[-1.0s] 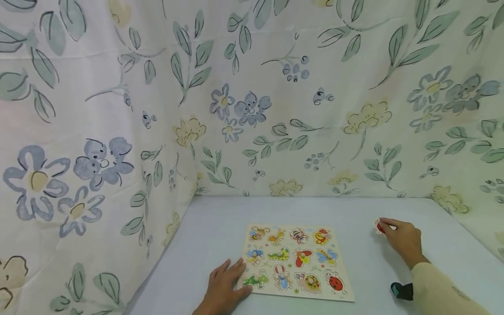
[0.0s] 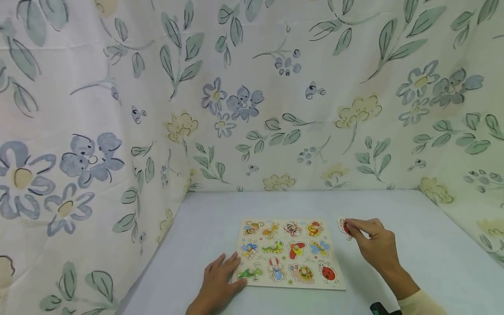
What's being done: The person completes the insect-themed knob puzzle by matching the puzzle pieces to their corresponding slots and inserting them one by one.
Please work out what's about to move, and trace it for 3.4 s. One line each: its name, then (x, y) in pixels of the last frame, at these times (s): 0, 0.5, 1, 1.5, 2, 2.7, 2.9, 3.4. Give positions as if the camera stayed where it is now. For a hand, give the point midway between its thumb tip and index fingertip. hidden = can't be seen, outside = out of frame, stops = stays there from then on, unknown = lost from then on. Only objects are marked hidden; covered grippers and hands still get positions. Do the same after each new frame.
red ladybug puzzle piece: (346, 227) (335, 240) (329, 254) (328, 262) (327, 268) stops
right hand: (349, 226) (337, 239) (330, 253) (328, 261) (325, 267) (324, 270) (324, 270) (327, 267)

